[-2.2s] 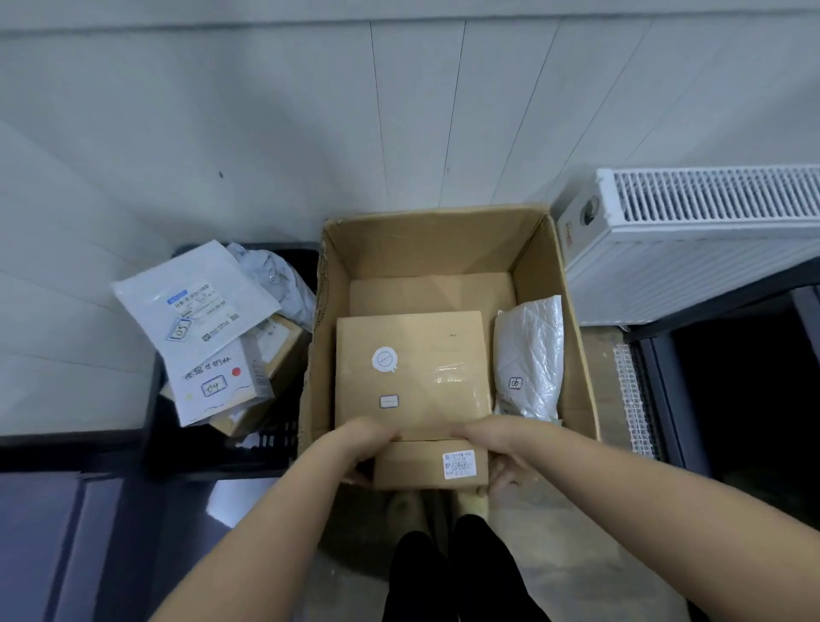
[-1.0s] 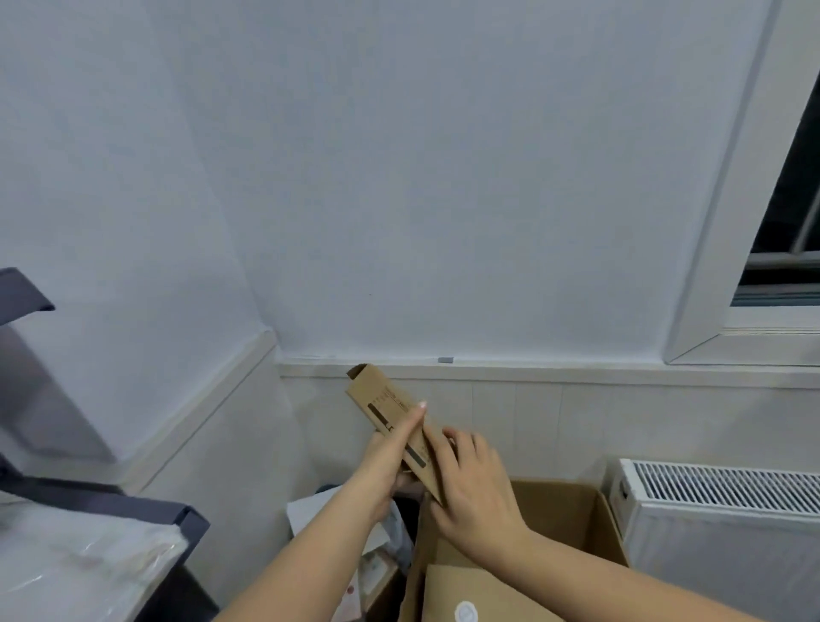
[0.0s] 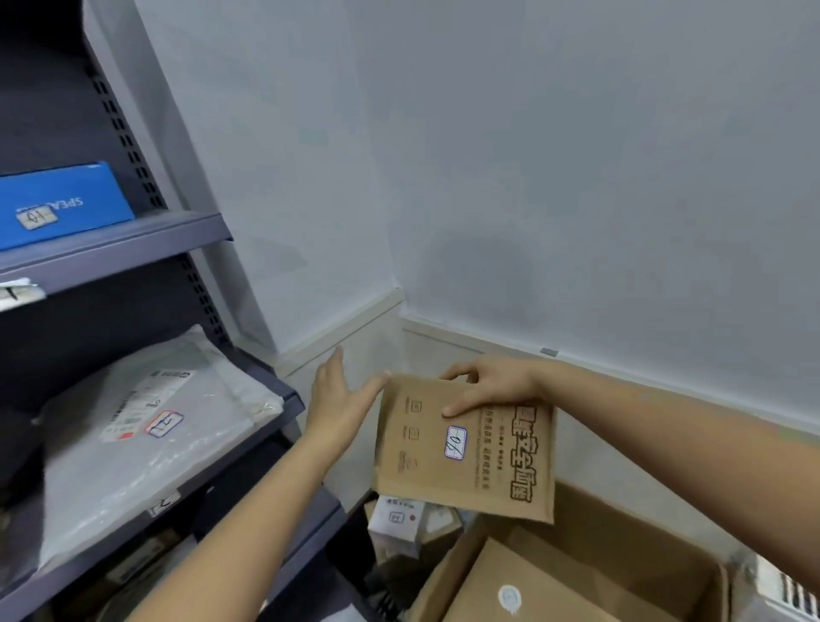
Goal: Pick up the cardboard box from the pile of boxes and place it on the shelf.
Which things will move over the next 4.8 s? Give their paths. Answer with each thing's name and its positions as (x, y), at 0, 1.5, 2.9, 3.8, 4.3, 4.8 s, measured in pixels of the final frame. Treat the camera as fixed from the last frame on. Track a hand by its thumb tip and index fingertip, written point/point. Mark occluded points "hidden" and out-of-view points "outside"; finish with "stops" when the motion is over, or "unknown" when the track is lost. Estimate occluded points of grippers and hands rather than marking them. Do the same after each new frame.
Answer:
small flat printed cardboard box: (466, 446) (288, 462) hidden hidden hidden hidden
left hand: (394, 370)/(344, 344) (263, 496)/(253, 498) unknown
right hand: (442, 413)/(437, 385) (329, 416)/(316, 414) unknown

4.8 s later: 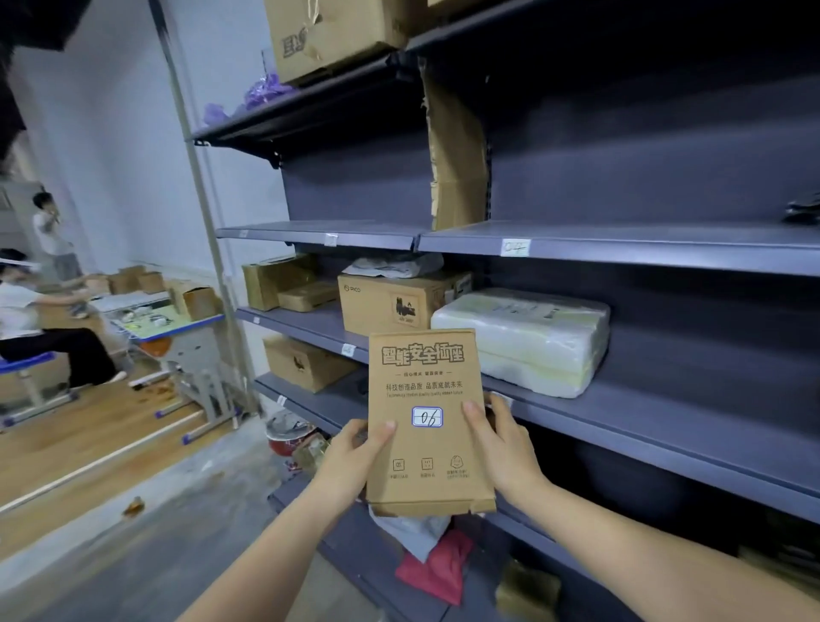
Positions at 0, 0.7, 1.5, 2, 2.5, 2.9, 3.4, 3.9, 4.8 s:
small flat printed cardboard box: (428, 421) (323, 359) (217, 241) (216, 198) (248, 206) (257, 214) (261, 215) (251, 216) hidden
left hand: (390, 420)/(385, 430) (295, 357)/(298, 363) (200, 238)/(212, 249) (211, 195)/(214, 198) (242, 202)/(248, 205) (256, 209)/(264, 213) (260, 210)/(268, 215) (249, 191)/(258, 195) (260, 228)/(277, 215)
right hand: (466, 398)/(468, 396) (346, 348)/(356, 350) (243, 243)/(251, 237) (233, 191)/(254, 197) (269, 208)/(275, 211) (273, 212)/(271, 214) (277, 212)/(273, 214) (259, 191)/(274, 187) (246, 237)/(264, 217)

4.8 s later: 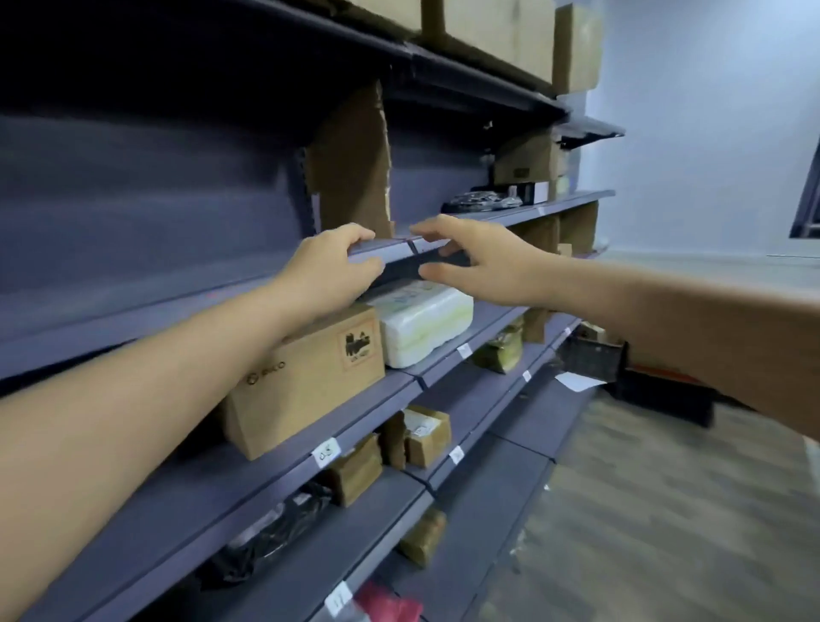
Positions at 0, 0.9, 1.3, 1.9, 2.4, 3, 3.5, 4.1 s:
left hand: (379, 253)/(376, 227) (663, 300)/(659, 273) (675, 292)/(678, 271) (710, 280)/(708, 267) (715, 267)/(715, 259) (709, 265)/(705, 258) (682, 279)/(679, 276) (662, 317)/(655, 318)
right hand: (420, 266)/(409, 227) (699, 306)/(696, 279) (714, 301)/(715, 279) (740, 282)/(737, 268) (738, 273)/(737, 263) (730, 267)/(726, 259) (707, 283)/(704, 278) (693, 323)/(697, 326)

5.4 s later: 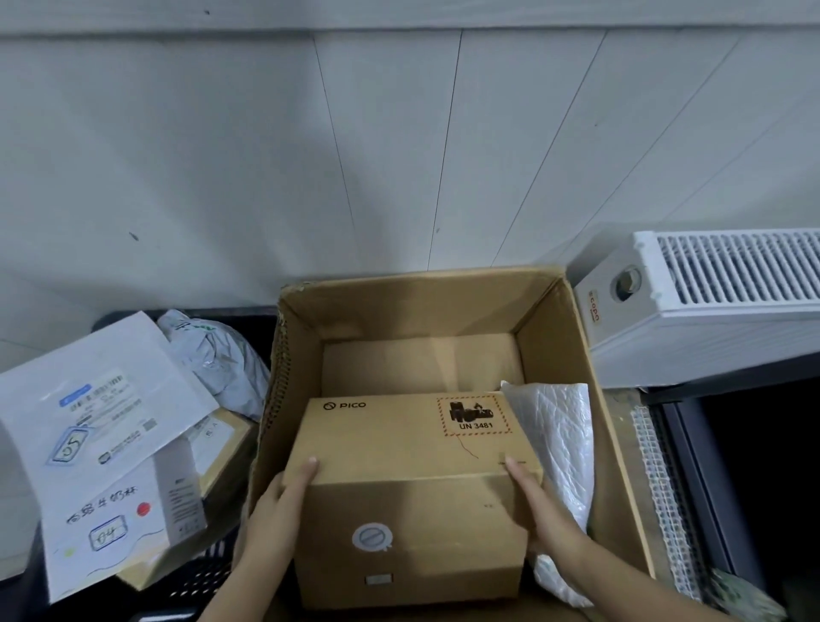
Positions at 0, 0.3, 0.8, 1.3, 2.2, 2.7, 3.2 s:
large PICO cardboard box: (410, 494) (408, 461) (425, 518) hidden hidden hidden hidden
left hand: (309, 446)/(301, 464) (299, 495)/(296, 482) (177, 608)/(187, 543) unknown
right hand: (497, 460)/(500, 464) (510, 495)/(515, 467) (664, 384)/(573, 523) unknown

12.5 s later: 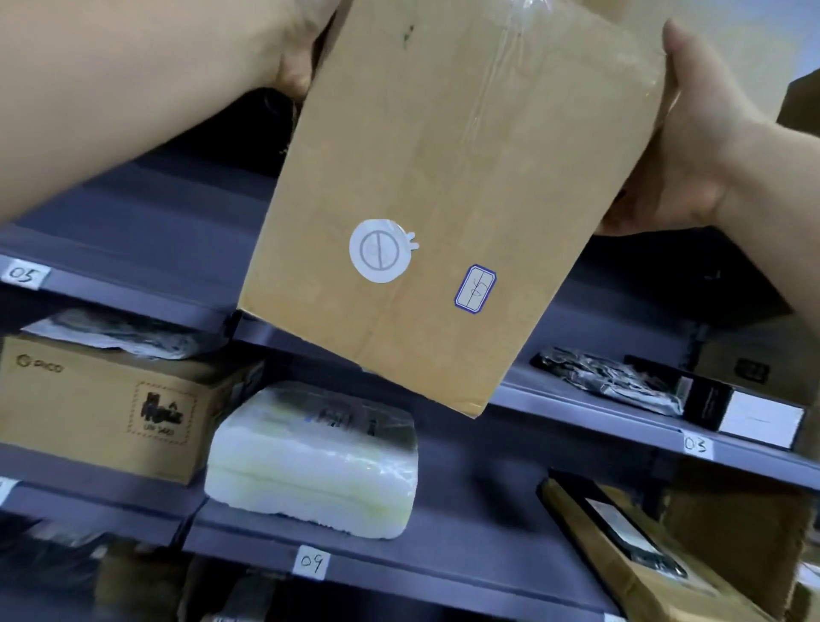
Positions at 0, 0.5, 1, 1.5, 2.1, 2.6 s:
large PICO cardboard box: hidden hidden (476, 159) (472, 173) (517, 181) hidden

